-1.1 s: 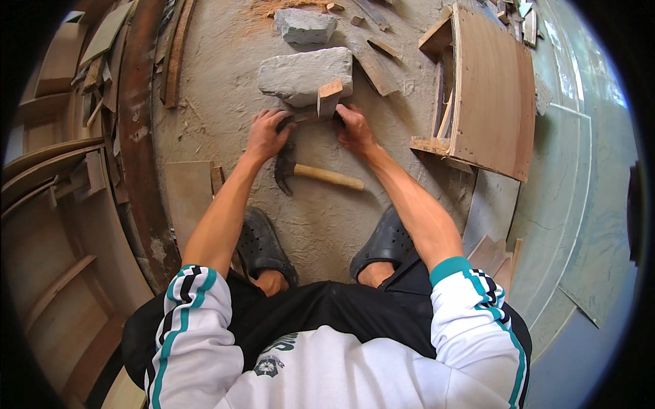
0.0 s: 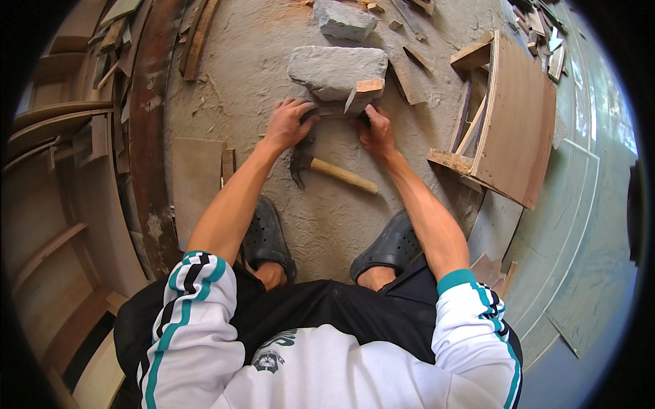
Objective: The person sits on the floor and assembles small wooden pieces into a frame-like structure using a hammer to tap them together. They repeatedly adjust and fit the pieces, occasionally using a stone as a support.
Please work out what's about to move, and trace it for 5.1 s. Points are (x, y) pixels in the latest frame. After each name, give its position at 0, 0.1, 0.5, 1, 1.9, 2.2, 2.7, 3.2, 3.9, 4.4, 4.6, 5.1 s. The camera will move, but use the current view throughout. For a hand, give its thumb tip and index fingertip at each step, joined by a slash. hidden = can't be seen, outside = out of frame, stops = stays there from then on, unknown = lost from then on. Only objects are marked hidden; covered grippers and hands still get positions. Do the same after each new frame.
claw hammer with wooden handle: (325, 168) (325, 168) (325, 168) (325, 168) (325, 168) (325, 169) (383, 185) (388, 143) (390, 139) (410, 145) (374, 147) (394, 161)
joined wooden strips assembly: (358, 100) (359, 100) (359, 101) (357, 103) (345, 100) (347, 101) (353, 97) (347, 99) (338, 98) (334, 97) (331, 97) (341, 95)
left hand: (317, 118)/(315, 106) (317, 119)/(315, 106) (317, 119)/(315, 106) (325, 120)/(323, 101) (350, 113)/(347, 98) (348, 111)/(343, 97) (352, 110)/(344, 98) (349, 112)/(339, 101) (339, 111)/(332, 99) (336, 113)/(327, 100) (335, 112)/(326, 98) (341, 114)/(334, 94)
right hand: (356, 119)/(357, 106) (355, 119)/(356, 107) (360, 118)/(357, 106) (361, 123)/(356, 107) (363, 123)/(366, 105) (337, 175)/(345, 165) (376, 194)/(381, 192) (387, 145)/(372, 156) (383, 140)/(369, 154) (390, 146)/(372, 157) (365, 147)/(352, 162) (379, 159)/(383, 177)

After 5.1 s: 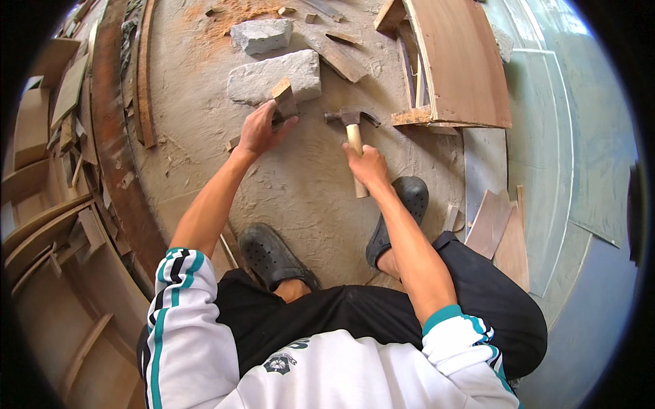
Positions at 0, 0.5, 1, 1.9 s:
claw hammer with wooden handle: (354, 140) (345, 151) stops
joined wooden strips assembly: (285, 103) (290, 100) (273, 92) (264, 93)
left hand: (292, 120)/(278, 106) (278, 135)/(272, 116) (294, 129)/(285, 120) (295, 113)/(295, 104)
right hand: (344, 146)/(356, 161) (305, 124)/(308, 109) (303, 113)/(303, 103) (306, 105)/(297, 95)

